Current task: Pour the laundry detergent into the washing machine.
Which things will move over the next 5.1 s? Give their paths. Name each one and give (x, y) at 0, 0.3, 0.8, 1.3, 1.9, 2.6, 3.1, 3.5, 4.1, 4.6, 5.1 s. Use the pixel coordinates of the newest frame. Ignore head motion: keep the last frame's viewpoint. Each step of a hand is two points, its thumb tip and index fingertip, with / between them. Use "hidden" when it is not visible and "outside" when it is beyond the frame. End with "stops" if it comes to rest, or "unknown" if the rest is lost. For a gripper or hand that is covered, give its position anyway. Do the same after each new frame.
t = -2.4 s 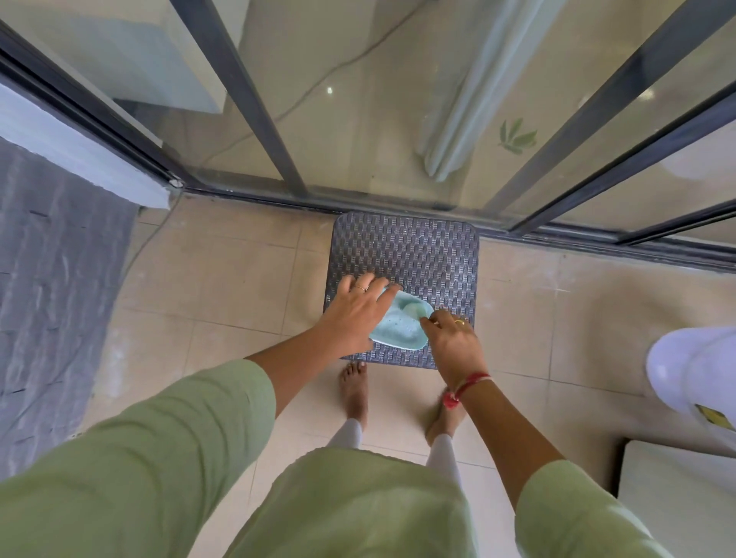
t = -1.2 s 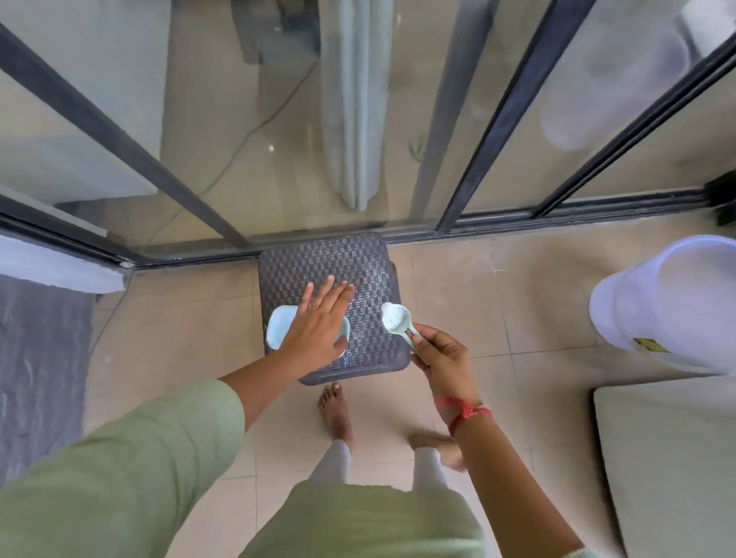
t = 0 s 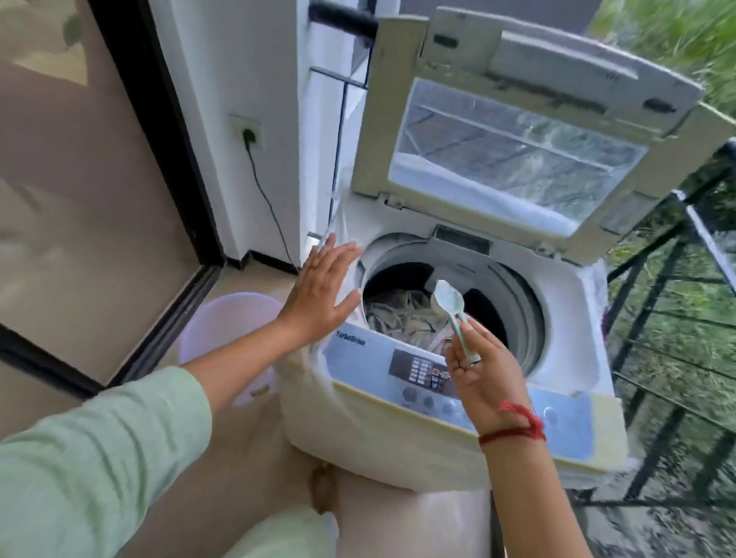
small pale green measuring scoop: (452, 308) (489, 258) (482, 238) (477, 238) (478, 231) (510, 263) (498, 256) (496, 247) (501, 244) (496, 297) (250, 511)
left hand: (357, 290)/(355, 250) (418, 260)/(417, 229) (439, 240)/(420, 250) (448, 246)/(441, 253) (448, 246)/(442, 253) (447, 233)/(437, 254) (422, 211)/(440, 251) (423, 201)/(442, 241) (417, 190)/(434, 231) (397, 225)/(427, 258) outside
right hand: (456, 328)/(454, 314) (491, 272)/(491, 264) (482, 250)/(485, 242) (478, 251)/(482, 244) (492, 248)/(486, 240) (500, 274)/(503, 274) (484, 263)/(490, 261) (482, 254)/(488, 252) (485, 256)/(489, 252) (482, 312)/(484, 307) (257, 543)/(250, 538)

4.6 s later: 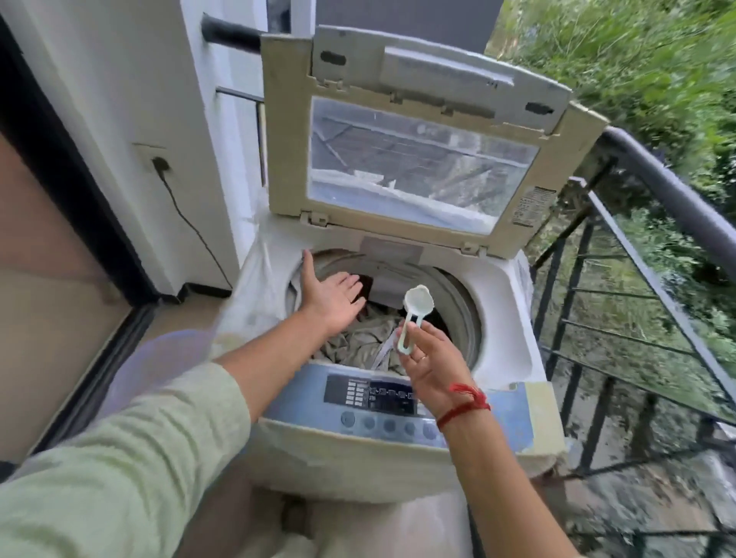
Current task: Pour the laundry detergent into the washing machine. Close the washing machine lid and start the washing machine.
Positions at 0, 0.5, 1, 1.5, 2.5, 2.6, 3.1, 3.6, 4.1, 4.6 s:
small pale green measuring scoop: (415, 309) outside outside hidden hidden hidden hidden hidden hidden hidden
left hand: (309, 248)/(351, 275) outside unknown
right hand: (405, 326)/(406, 322) outside outside unknown

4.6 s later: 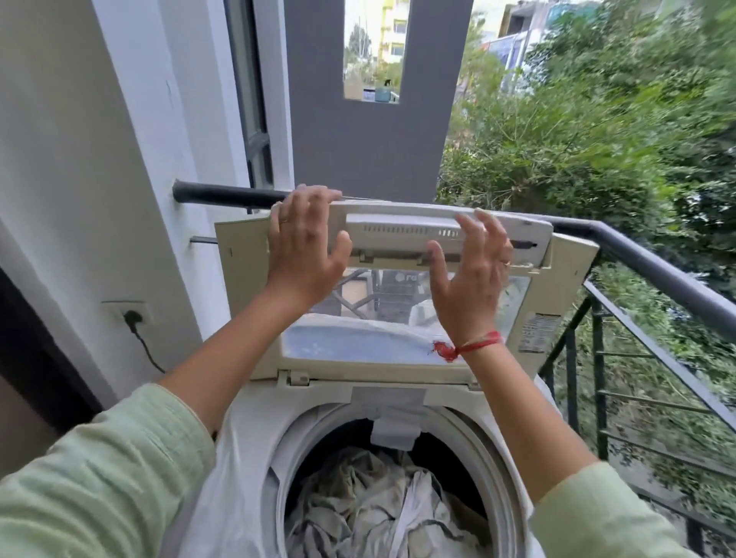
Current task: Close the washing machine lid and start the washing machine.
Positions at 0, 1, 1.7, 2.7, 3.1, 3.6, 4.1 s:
folding washing machine lid with window: (403, 299) (403, 330) (404, 469) (396, 493) stops
left hand: (339, 232)/(333, 198) (338, 308)/(327, 252) outside outside outside outside outside
right hand: (435, 239)/(455, 217) (418, 300)/(450, 280) outside outside outside outside outside

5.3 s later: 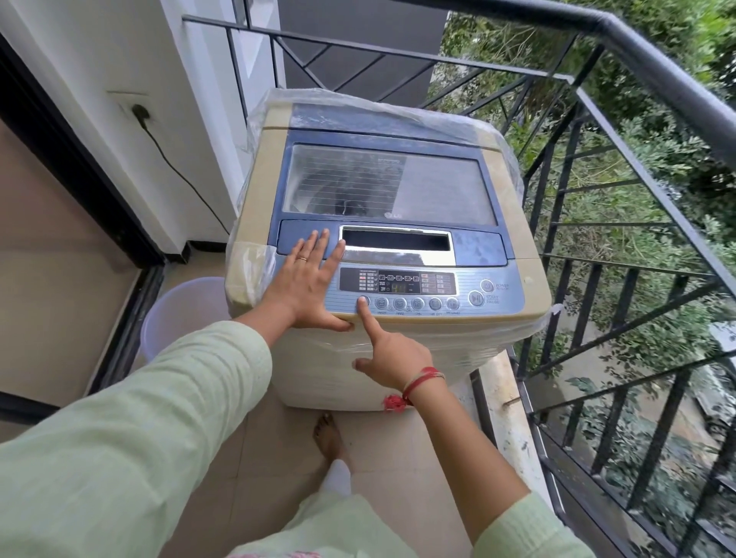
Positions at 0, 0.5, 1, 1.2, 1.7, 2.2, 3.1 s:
right hand: (353, 354)/(361, 291) (391, 355)/(421, 299) (412, 348)/(423, 294) (419, 349)/(437, 295) (435, 348)/(441, 296) (449, 350)/(477, 296) (448, 351)/(475, 298)

